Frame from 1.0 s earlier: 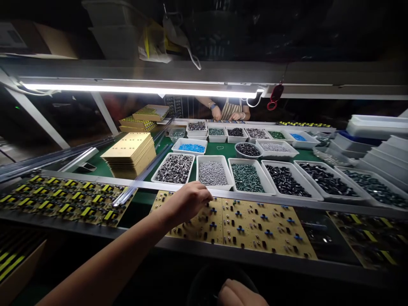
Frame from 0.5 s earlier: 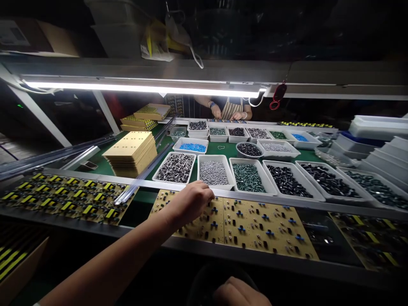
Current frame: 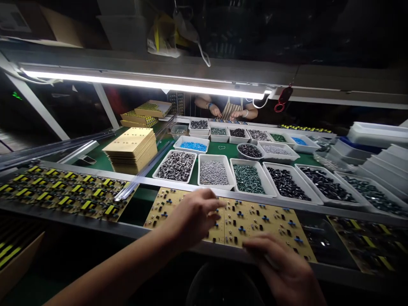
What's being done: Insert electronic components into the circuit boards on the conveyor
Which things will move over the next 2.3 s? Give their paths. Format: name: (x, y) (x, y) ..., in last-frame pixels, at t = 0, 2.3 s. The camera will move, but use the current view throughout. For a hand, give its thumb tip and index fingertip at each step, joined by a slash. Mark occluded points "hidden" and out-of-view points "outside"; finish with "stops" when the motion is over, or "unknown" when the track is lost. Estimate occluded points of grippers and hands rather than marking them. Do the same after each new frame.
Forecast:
left hand: (217, 217)/(228, 209) (210, 211)/(215, 216)

